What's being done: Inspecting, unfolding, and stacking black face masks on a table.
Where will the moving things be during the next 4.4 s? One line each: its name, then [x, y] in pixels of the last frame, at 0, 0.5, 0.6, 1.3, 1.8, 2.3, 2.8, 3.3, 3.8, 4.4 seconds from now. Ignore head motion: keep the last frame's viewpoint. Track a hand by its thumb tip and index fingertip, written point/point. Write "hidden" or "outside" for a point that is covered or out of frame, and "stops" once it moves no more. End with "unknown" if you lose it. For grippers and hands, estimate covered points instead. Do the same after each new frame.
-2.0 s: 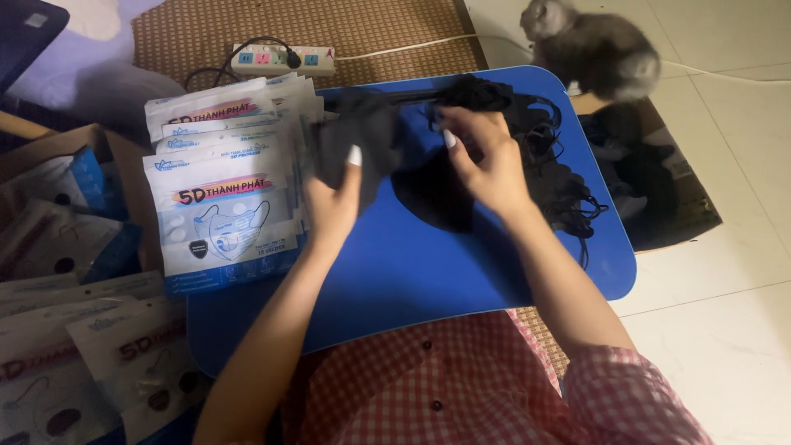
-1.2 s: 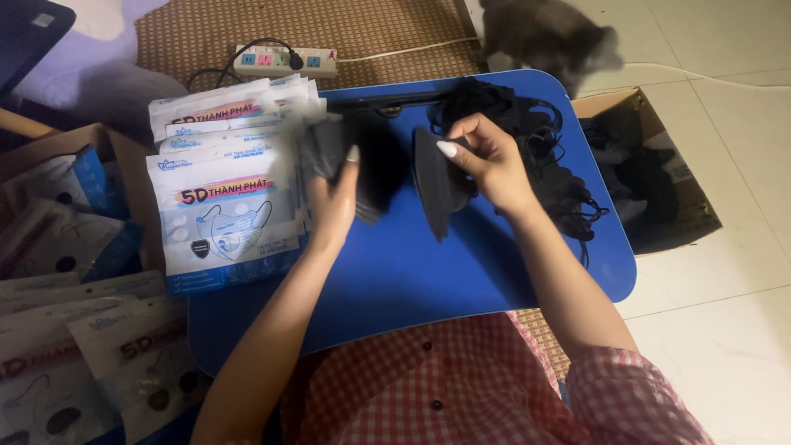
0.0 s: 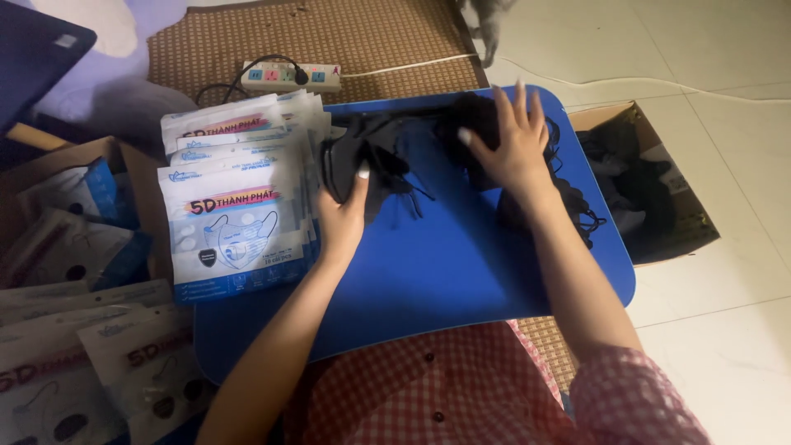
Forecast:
thick stack of black masks: [365, 158] [361, 165] [361, 164] [359, 161] [357, 153] [361, 148] [391, 173] [375, 153] [378, 156] [370, 154]
bunch of black masks with ear loops: [472, 130] [474, 151] [478, 149] [482, 148] [483, 171] stops
left hand: [366, 175]/[363, 186] [354, 180]/[353, 166] [355, 180]/[354, 166] [354, 174]/[355, 165] [365, 172]/[368, 183] [364, 170]/[353, 169] [395, 195]/[389, 170] [364, 166]/[369, 156] [353, 169]/[358, 149] [346, 172]/[358, 152]
right hand: [463, 135]/[496, 88] [493, 135]/[497, 124] [502, 135]/[507, 125] [477, 186]/[470, 164] [426, 223]/[402, 197] [441, 138]/[429, 110] [380, 169]/[390, 142] [382, 190]/[386, 142] [423, 163]/[433, 118] [376, 198]/[383, 147]

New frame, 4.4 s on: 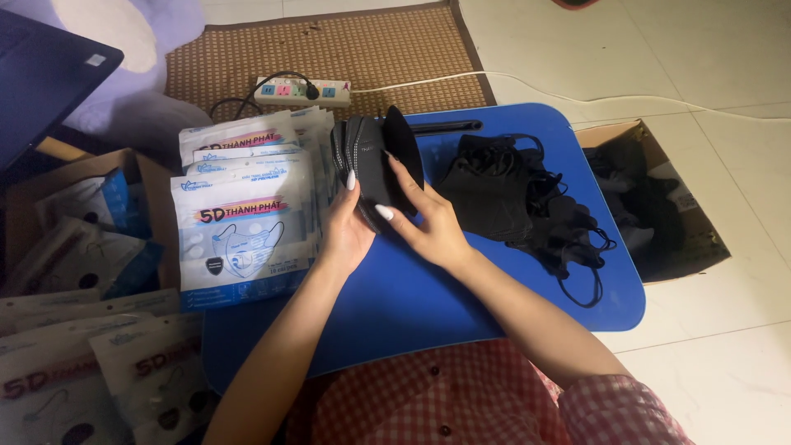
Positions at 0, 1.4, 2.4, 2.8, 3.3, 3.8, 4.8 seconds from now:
right hand: [382, 211]/[390, 160] [413, 194]/[389, 172] [386, 207]/[397, 152] [417, 196]/[391, 171] [370, 228]/[394, 156] [421, 183]/[433, 129] [390, 205]/[391, 162]

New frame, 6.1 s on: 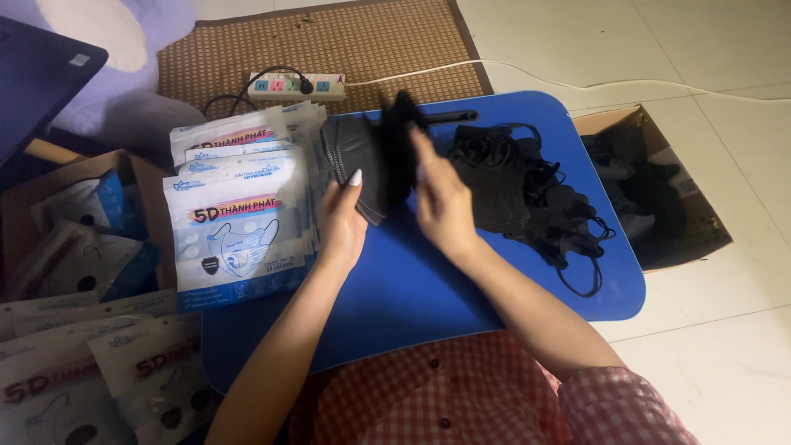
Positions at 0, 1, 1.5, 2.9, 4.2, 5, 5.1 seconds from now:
left hand: [357, 175]/[361, 173] [367, 183]/[369, 160] [360, 179]/[370, 167] [345, 173]/[358, 156] stops
right hand: [424, 174]/[419, 137] [376, 208]/[390, 151] [414, 175]/[412, 126] [388, 193]/[378, 155] [400, 182]/[378, 147] [401, 182]/[391, 143] [420, 176]/[407, 140]

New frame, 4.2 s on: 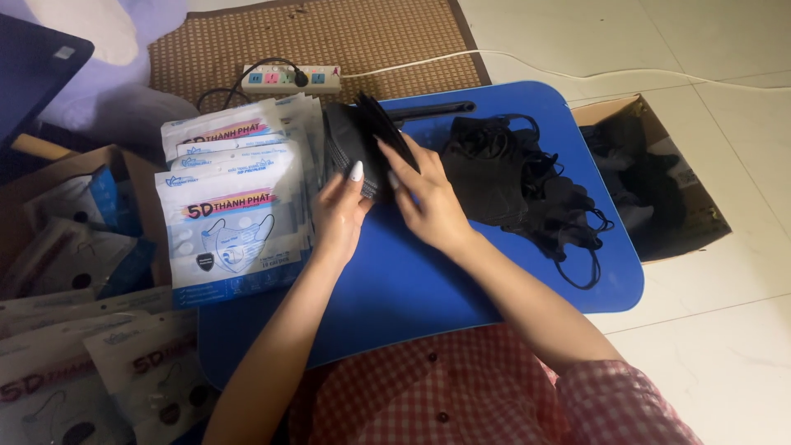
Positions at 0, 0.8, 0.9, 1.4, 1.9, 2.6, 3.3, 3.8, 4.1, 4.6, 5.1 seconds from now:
thick stack of black masks: [367, 146] [373, 148] [378, 148] [377, 146] [373, 147] [381, 148] [448, 108] [388, 167] [401, 234] [404, 231] [400, 212]
thin stack of black masks: hidden hidden hidden hidden hidden hidden [377, 170] [388, 165] [398, 161] stops
left hand: [361, 172]/[363, 156] [358, 171]/[367, 156] [356, 169]/[363, 152] [359, 173]/[356, 156] [369, 177]/[365, 158] [344, 165]/[356, 153] [359, 183]/[342, 164] [356, 187]/[353, 162] [383, 245]/[379, 201] [369, 244]/[382, 213] [389, 232]/[382, 215]
right hand: [399, 178]/[377, 143] [401, 178]/[391, 139] [419, 172]/[406, 135] [423, 155]/[422, 111] [405, 172]/[369, 167] [427, 152]/[430, 112] [459, 136]/[532, 92] [427, 212]/[458, 130] [446, 250]/[439, 185] [429, 238]/[426, 215] [441, 189]/[443, 165]

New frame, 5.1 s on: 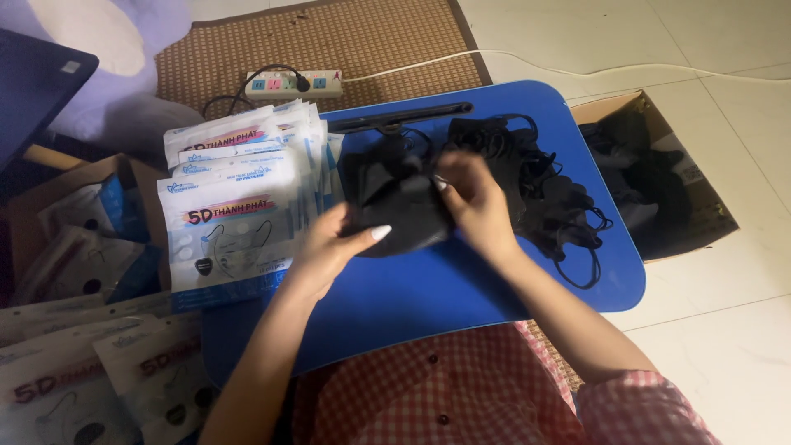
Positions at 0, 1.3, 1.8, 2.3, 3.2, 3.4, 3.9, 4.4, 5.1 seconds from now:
thick stack of black masks: [398, 213] [386, 223] [380, 221] [376, 218] [465, 178] [472, 175] [480, 174] [516, 164] [514, 173]
white and blue mask pouch: [230, 235] [230, 235] [230, 235] [230, 235] [241, 242] [243, 241] [241, 254] [345, 152] [399, 200]
left hand: [388, 233]/[381, 216] [396, 230]/[386, 208] [388, 227]/[381, 199] [361, 214]/[364, 191] [245, 210]/[240, 202] [239, 214]/[232, 188] [233, 219]/[230, 201] [365, 216]/[360, 211] [391, 244]/[393, 235]
right hand: [439, 189]/[440, 165] [413, 225]/[407, 209] [386, 222]/[378, 180] [407, 202]/[392, 174] [461, 189]/[465, 172] [469, 188]/[472, 171] [475, 185]/[479, 167] [507, 177]/[514, 162] [515, 181]/[515, 166]

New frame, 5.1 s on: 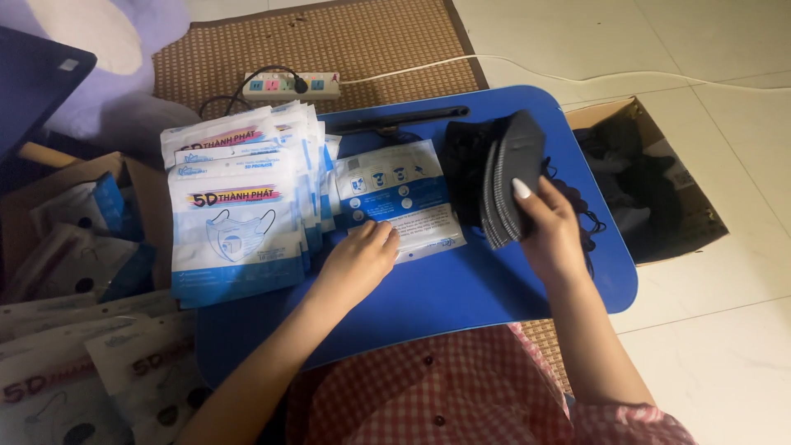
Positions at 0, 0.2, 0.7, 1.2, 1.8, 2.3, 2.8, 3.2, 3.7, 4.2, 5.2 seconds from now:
thick stack of black masks: [513, 179] [456, 224] [447, 237] [458, 233] hidden hidden hidden hidden hidden hidden hidden
thin stack of black masks: [387, 170] [387, 170] [387, 170] [387, 170] [387, 170] [387, 170] [387, 170] [388, 183] [359, 173] [352, 178] [347, 174]
white and blue mask pouch: [398, 204] [385, 191] [391, 169] [412, 177] [415, 192] [265, 274] [115, 355] [140, 320] stops
left hand: [390, 248]/[392, 239] [393, 239]/[396, 243] [396, 215]/[400, 200] [446, 238]/[451, 227] [429, 236]/[446, 211] unknown
right hand: [514, 187]/[513, 172] [463, 227]/[473, 195] [451, 247]/[451, 206] [459, 236]/[456, 199] [464, 223]/[456, 209] [529, 202]/[512, 177] [535, 180]/[527, 154] [413, 208]/[409, 161] [402, 200]/[395, 181] [393, 207]/[384, 195] [384, 211]/[375, 194]

